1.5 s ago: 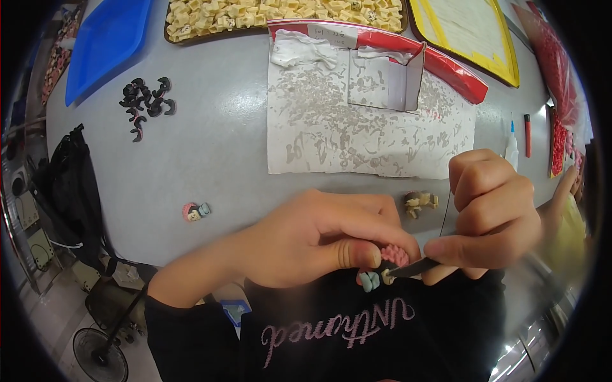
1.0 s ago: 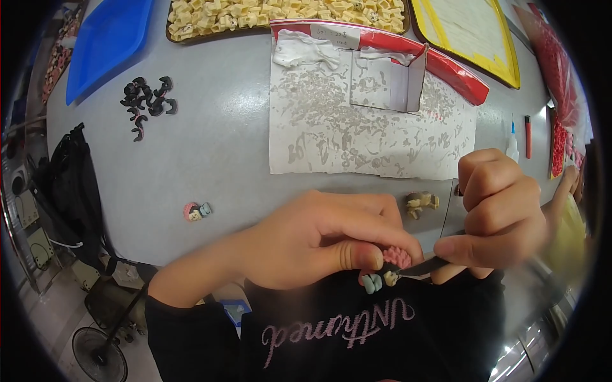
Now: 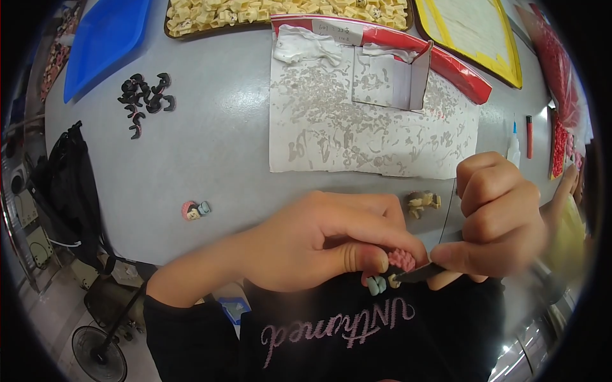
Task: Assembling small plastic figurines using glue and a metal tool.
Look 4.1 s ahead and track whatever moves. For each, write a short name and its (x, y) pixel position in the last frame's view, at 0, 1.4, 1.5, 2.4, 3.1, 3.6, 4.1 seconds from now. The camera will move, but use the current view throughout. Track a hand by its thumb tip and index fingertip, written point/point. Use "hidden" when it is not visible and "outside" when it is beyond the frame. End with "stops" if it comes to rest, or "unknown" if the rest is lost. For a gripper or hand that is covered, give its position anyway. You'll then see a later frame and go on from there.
pink-haired figurine with blue body: (391, 270) (392, 265) (386, 261) (399, 240) (386, 236) (411, 290) (370, 212)
metal blade tool with yellow handle: (429, 270) (437, 263) (428, 258) (442, 243) (434, 242) (481, 258) (429, 236)
left hand: (403, 268)/(410, 262) (410, 266)/(412, 256) (404, 263)/(407, 253) (400, 255)/(404, 212) (371, 249)/(408, 209) (380, 292)/(394, 280) (369, 235)/(359, 199)
right hand: (434, 293)/(445, 256) (428, 297)/(458, 244) (423, 295)/(452, 241) (436, 277)/(468, 223) (434, 257)/(460, 211) (470, 265)/(494, 227) (411, 267)/(437, 222)

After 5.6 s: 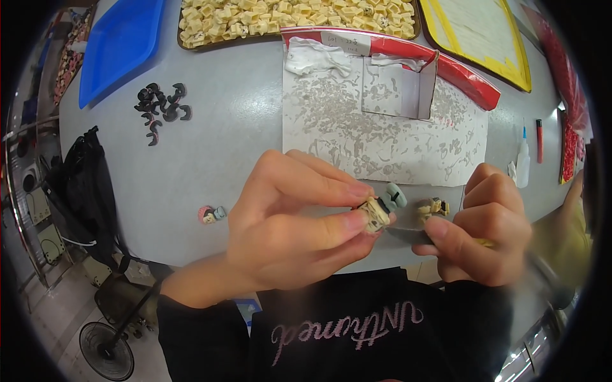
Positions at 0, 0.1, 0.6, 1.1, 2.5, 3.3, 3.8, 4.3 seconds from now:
pink-haired figurine with blue body: (379, 210) (377, 210) (382, 208) (378, 208) (379, 210) (377, 200) (374, 197) (378, 191)
metal blade tool with yellow handle: (421, 237) (418, 236) (419, 243) (439, 227) (430, 228) (418, 228) (415, 218) (419, 214)
left hand: (367, 225)/(363, 223) (369, 224)/(361, 220) (371, 223)/(358, 218) (366, 222)/(359, 219) (372, 227)/(365, 219) (359, 216)/(359, 213) (357, 214)/(355, 212) (362, 213)/(356, 204)
right hand: (404, 261)/(426, 239) (404, 261)/(425, 239) (403, 264)/(425, 246) (416, 251)/(442, 235) (404, 261)/(436, 218) (401, 247)/(433, 216) (405, 232)/(440, 209) (409, 232)/(439, 209)

